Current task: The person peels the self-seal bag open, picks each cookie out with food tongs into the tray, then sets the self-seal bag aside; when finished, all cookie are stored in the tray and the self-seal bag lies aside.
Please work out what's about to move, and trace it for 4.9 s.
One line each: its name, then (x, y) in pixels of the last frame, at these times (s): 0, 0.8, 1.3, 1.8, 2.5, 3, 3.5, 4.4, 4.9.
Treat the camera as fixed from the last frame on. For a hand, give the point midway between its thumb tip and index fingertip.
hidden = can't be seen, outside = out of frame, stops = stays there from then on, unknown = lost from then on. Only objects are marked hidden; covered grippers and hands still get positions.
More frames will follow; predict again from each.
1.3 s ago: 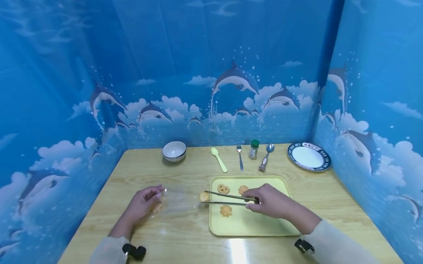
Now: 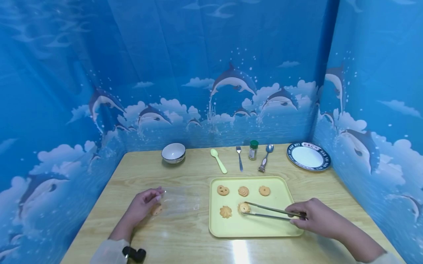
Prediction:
metal food tongs: (273, 213) (267, 208) (224, 199) (191, 205) (178, 206) (176, 206) (176, 206) (214, 199) (246, 200)
orange-brown round cookie: (157, 210) (157, 210) (157, 210) (157, 210) (157, 210) (157, 210) (155, 209) (191, 199) (222, 195)
right hand: (287, 218) (280, 213) (236, 203) (203, 204) (190, 204) (188, 205) (188, 207) (225, 202) (259, 204)

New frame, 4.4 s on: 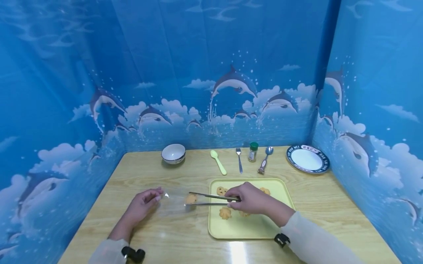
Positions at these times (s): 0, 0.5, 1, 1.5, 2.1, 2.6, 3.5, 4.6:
metal food tongs: (213, 200) (246, 201) (276, 209) (293, 215) (293, 217) (294, 217) (301, 194) (301, 186)
orange-brown round cookie: (191, 199) (222, 196) (249, 202) (265, 207) (265, 209) stops
right hand: (225, 203) (259, 206) (289, 215) (307, 221) (306, 223) (307, 223) (311, 204) (314, 200)

